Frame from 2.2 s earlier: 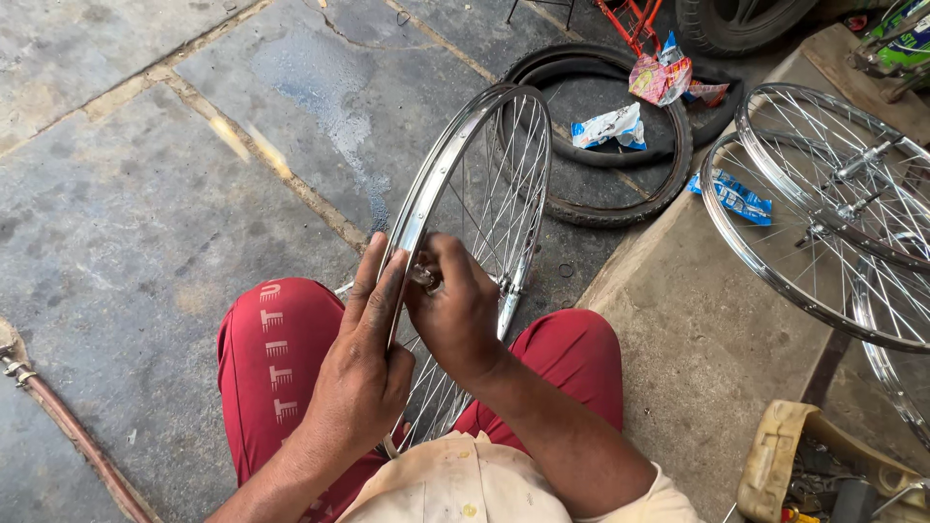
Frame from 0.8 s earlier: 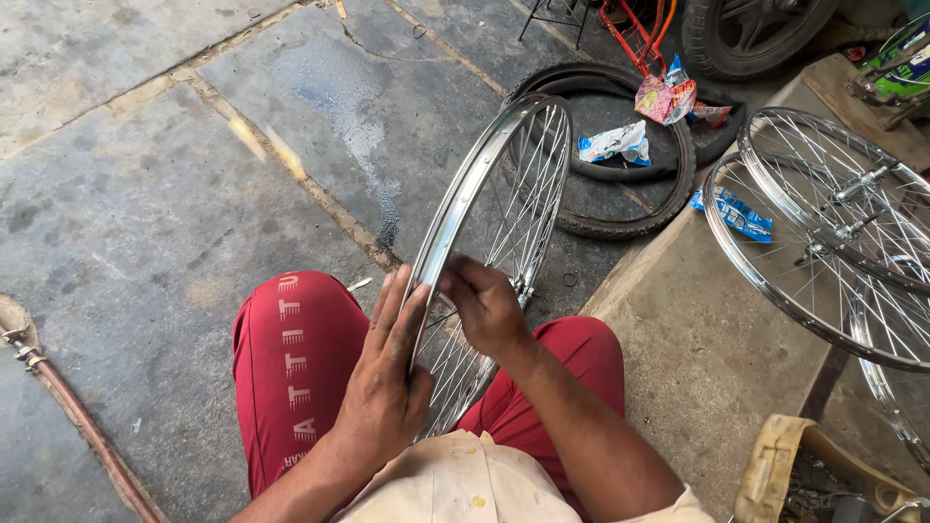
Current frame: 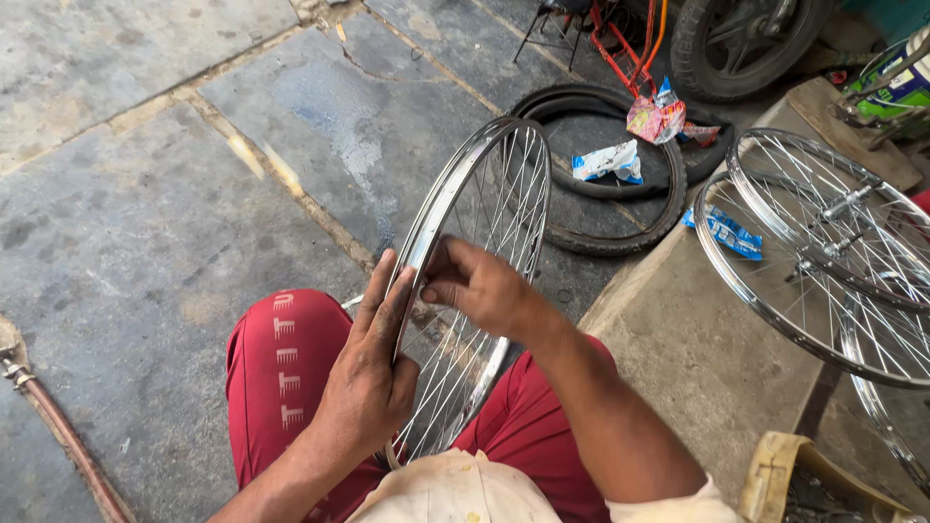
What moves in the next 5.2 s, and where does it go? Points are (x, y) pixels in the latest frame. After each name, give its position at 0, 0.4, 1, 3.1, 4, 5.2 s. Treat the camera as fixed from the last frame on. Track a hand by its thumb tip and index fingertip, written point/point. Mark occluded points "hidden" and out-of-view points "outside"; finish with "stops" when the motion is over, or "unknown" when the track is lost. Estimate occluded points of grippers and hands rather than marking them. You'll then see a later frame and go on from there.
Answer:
chrome spoked bicycle wheel: (472, 269) (467, 259) (476, 261) (448, 238) (475, 250) (475, 261)
left hand: (389, 363)/(405, 268) (381, 365)/(387, 279) (398, 368)/(409, 280) (351, 279)/(354, 228) (401, 348)/(414, 261) (402, 350)/(413, 267)
right hand: (424, 290)/(418, 267) (406, 293)/(417, 278) (427, 280)/(417, 272) (402, 265)/(420, 248) (424, 275)/(442, 275) (431, 298)/(415, 269)

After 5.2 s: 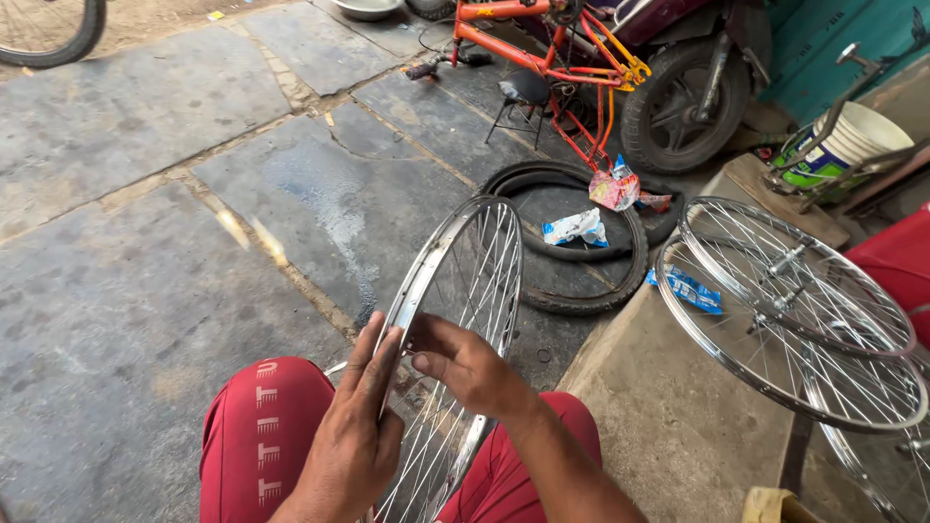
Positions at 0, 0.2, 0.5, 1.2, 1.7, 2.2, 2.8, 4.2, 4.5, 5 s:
small metal spoke wrench: (408, 350) (407, 348) (399, 358) (404, 385) (407, 342) (451, 342) hidden (393, 350) (404, 378) (404, 349)
left hand: (384, 414)/(395, 331) (375, 417)/(390, 333) (371, 419)/(384, 331) (379, 433)/(387, 355) (375, 410)/(390, 322) (376, 443)/(367, 374) (368, 418)/(376, 338) (355, 414)/(355, 334) (362, 435)/(357, 363) (371, 415)/(387, 324)
right hand: (412, 360)/(397, 332) (395, 365)/(398, 334) (390, 351)/(404, 349) (397, 360)/(385, 358) (388, 353)/(413, 345) (428, 349)/(437, 335) (400, 335)/(389, 325) (378, 350)/(391, 343) (397, 383)/(396, 367) (403, 364)/(382, 340)

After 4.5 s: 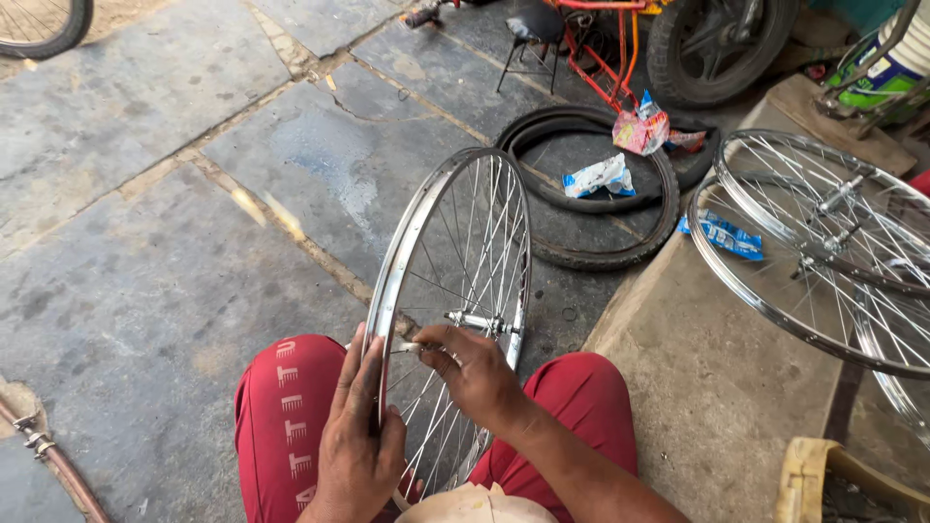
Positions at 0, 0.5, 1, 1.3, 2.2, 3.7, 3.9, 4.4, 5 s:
chrome spoked bicycle wheel: (453, 298) (463, 290) (458, 294) (455, 295) (459, 286) (461, 294) (461, 295) (466, 291) (468, 285)
small metal spoke wrench: (424, 349) (421, 321) (419, 329) (459, 321) (422, 321) (425, 327) (449, 313) (441, 318) (430, 324)
left hand: (387, 407)/(374, 338) (394, 388)/(400, 298) (389, 399)/(388, 310) (403, 423)/(382, 352) (393, 387)/(396, 297) (395, 403)/(394, 319) (403, 419)/(390, 346) (402, 403)/(406, 319) (398, 389)/(403, 304)
right hand: (418, 354)/(416, 339) (421, 336)/(399, 312) (414, 334)/(421, 322) (448, 325)/(452, 314) (402, 314)/(422, 311) (412, 326)/(432, 323) (443, 307)/(449, 298) (426, 307)/(411, 306) (411, 310)/(429, 309)

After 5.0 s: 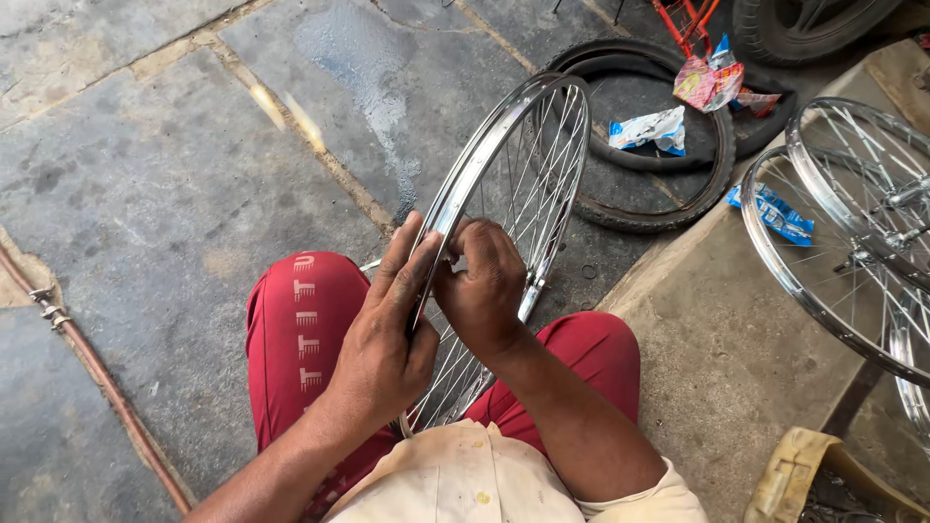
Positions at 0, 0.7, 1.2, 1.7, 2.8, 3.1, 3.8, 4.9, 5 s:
chrome spoked bicycle wheel: (501, 225) (500, 234) (487, 225) (492, 238) (487, 233) (489, 241) (494, 237) (490, 231) (491, 228)
small metal spoke wrench: (452, 261) (460, 263) (465, 263) (476, 283) (473, 282) (472, 281) (470, 276) (473, 267) (474, 266)
left hand: (411, 323)/(428, 236) (425, 348)/(434, 266) (424, 318)/(436, 227) (418, 362)/(423, 285) (426, 342)/(433, 256) (426, 363)/(426, 291) (432, 328)/(446, 237) (427, 324)/(439, 234) (426, 325)/(436, 238)
right hand: (432, 244)/(453, 245) (462, 267)/(449, 264) (448, 242)/(468, 241) (473, 275)/(481, 264) (449, 260)/(468, 253) (473, 283)/(478, 269) (458, 254)/(472, 260) (447, 269)/(454, 249) (443, 260)/(460, 243)

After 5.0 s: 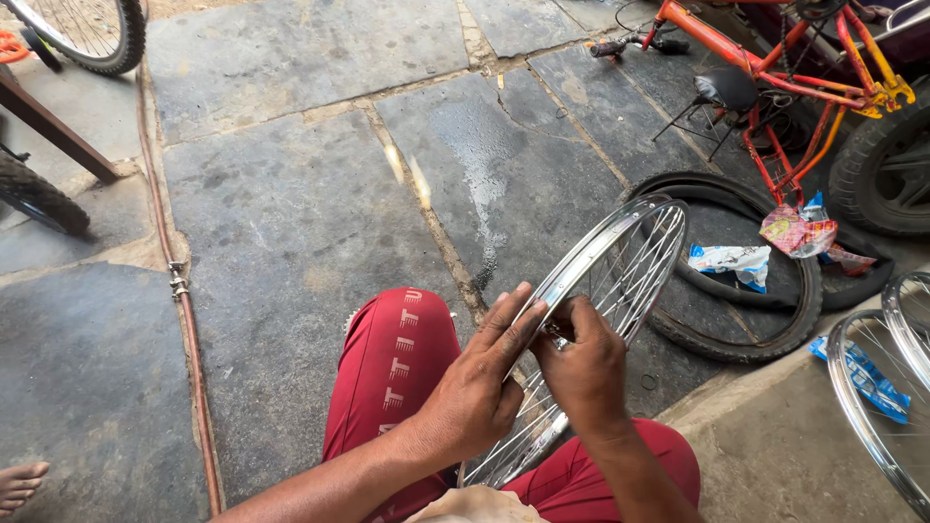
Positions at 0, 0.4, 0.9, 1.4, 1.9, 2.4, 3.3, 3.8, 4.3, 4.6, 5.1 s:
chrome spoked bicycle wheel: (589, 308) (594, 313) (615, 320) (611, 312) (587, 321) (611, 320) (591, 328) (589, 311) (596, 317) (609, 328) (602, 316)
small metal spoke wrench: (557, 338) (567, 332) (564, 332) (561, 331) (525, 347) (551, 299) (560, 305) (566, 308) (584, 342) stops
left hand: (504, 380)/(538, 303) (479, 416)/(504, 350) (500, 390)/(549, 316) (499, 382)/(522, 290) (477, 399)/(500, 336) (502, 353)/(548, 281) (516, 365)/(558, 288) (513, 366)/(552, 288) (500, 402)/(534, 330) (512, 400)/(557, 324) (510, 372)/(553, 292)
right hand: (529, 326)/(548, 315) (564, 321)/(575, 310) (559, 314)/(541, 299) (540, 314)/(563, 318) (529, 352)/(540, 336) (539, 301)/(554, 290) (578, 300)/(558, 284) (553, 301)/(574, 298) (575, 330)/(584, 321) (567, 325)/(551, 312) (543, 305)/(564, 305)

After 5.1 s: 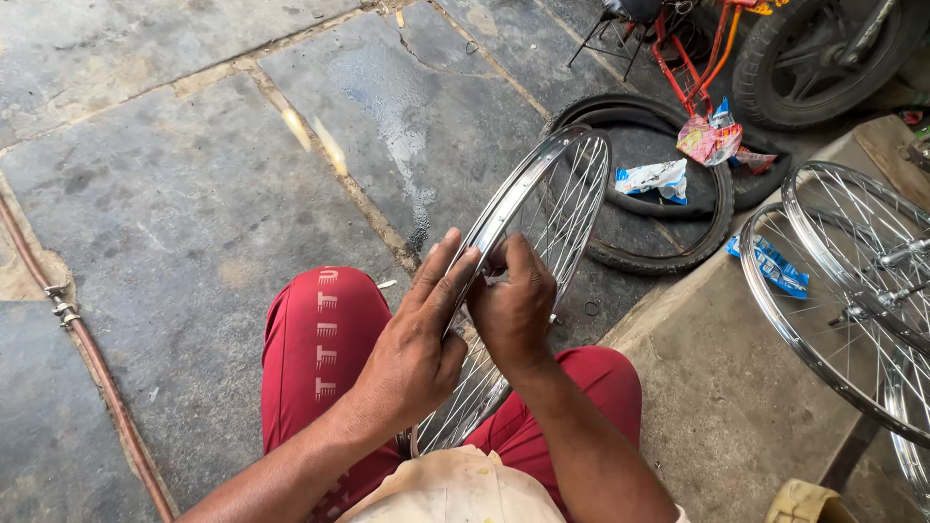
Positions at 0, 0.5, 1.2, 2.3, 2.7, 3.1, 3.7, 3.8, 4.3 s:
small metal spoke wrench: (509, 287) (505, 286) (490, 281) (488, 286) (505, 284) (499, 282) (488, 280) (488, 279) (507, 288)
left hand: (442, 336)/(469, 247) (429, 370)/(449, 292) (441, 343)/(470, 257) (436, 349)/(466, 261) (434, 365)/(446, 294) (435, 373)/(458, 293) (437, 340)/(473, 256) (435, 337)/(470, 253) (434, 372)/(443, 298)
right hand: (469, 260)/(490, 256) (486, 262)/(497, 254) (490, 256)/(478, 253) (464, 288)/(462, 259) (503, 268)/(504, 257) (482, 303)/(477, 289) (466, 284)/(474, 260) (460, 270)/(481, 258) (489, 273)/(501, 262)

